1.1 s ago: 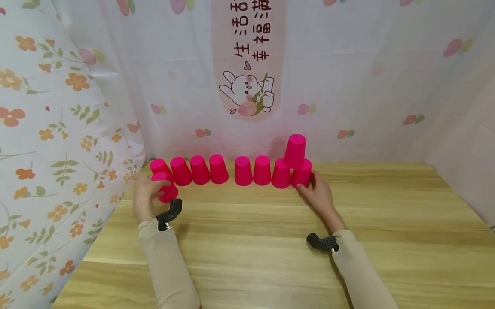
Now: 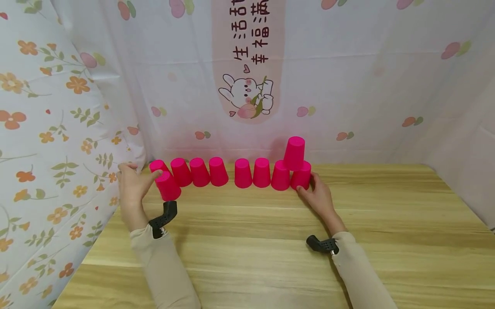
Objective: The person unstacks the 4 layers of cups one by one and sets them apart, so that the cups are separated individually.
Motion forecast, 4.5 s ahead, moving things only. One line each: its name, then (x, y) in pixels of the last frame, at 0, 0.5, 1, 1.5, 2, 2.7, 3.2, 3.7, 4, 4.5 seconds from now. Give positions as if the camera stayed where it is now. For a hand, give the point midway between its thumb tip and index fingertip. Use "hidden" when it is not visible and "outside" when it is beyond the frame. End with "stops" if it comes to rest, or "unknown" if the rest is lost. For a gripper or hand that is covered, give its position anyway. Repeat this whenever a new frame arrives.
pink plastic cup: (294, 153) (294, 153) (294, 153) (294, 153) (292, 154) (288, 153) (278, 151) (243, 155) (227, 161) (212, 168)
left hand: (150, 168) (211, 143) (280, 154) (293, 146) (293, 147) (289, 147) (276, 145) (241, 153) (225, 158) (209, 165)

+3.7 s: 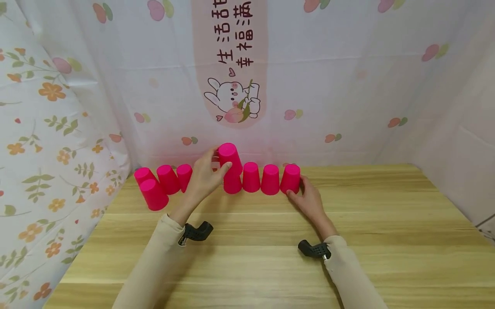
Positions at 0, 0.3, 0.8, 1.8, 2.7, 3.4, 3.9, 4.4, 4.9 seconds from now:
pink plastic cup: (230, 160) (214, 167) (199, 174) (175, 195) (175, 191) (177, 182) stops
left hand: (228, 157) (212, 164) (195, 172) (172, 191) (174, 202) (223, 178) (235, 168) stops

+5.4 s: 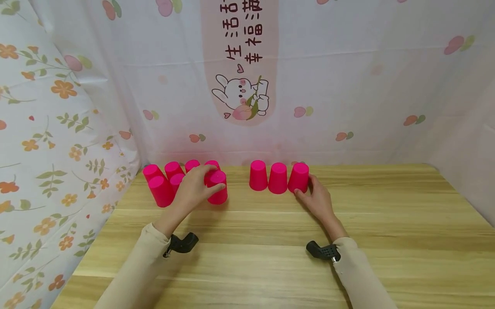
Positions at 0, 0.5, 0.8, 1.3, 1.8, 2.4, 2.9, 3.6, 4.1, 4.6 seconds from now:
pink plastic cup: (217, 188) (203, 191) (202, 190) (206, 189) (210, 189) (205, 188) stops
left hand: (222, 178) (205, 181) (204, 181) (205, 180) (212, 178) (248, 174) (256, 167) (261, 168) (260, 170) (258, 172)

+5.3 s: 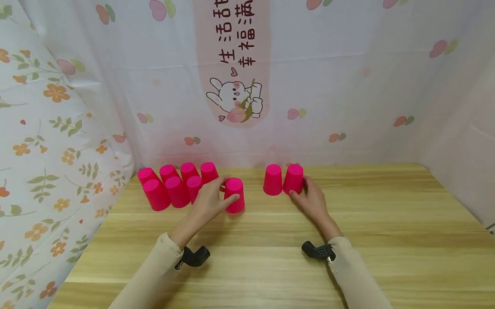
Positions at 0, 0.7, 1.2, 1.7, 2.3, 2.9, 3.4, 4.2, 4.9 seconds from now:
pink plastic cup: (234, 196) (200, 209) (168, 211) (155, 209) (152, 204) stops
pink plastic cup: (272, 179) (272, 179) (272, 179) (272, 179) (272, 179) (272, 179) (272, 179) (273, 179) (255, 184)
left hand: (238, 188) (200, 204) (165, 208) (150, 206) (148, 202) (219, 183) (267, 170) (277, 172) (261, 178)
right hand: (299, 184) (299, 185) (299, 184) (299, 184) (299, 184) (299, 184) (298, 184) (302, 175) (300, 176)

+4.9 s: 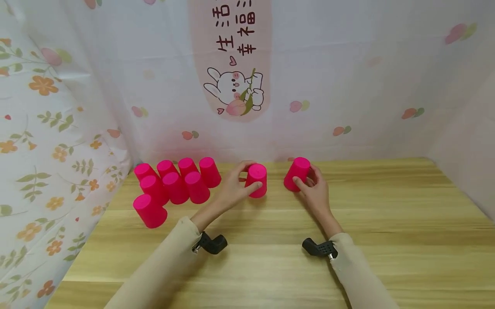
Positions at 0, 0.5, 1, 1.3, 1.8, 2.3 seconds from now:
pink plastic cup: (256, 181) (226, 191) (183, 203) (173, 208) (174, 205) hidden
pink plastic cup: (297, 174) (296, 175) (289, 171) (250, 175) (203, 202) hidden
left hand: (262, 174) (227, 185) (181, 198) (170, 202) (172, 200) unknown
right hand: (304, 172) (303, 172) (296, 167) (255, 171) (205, 197) unknown

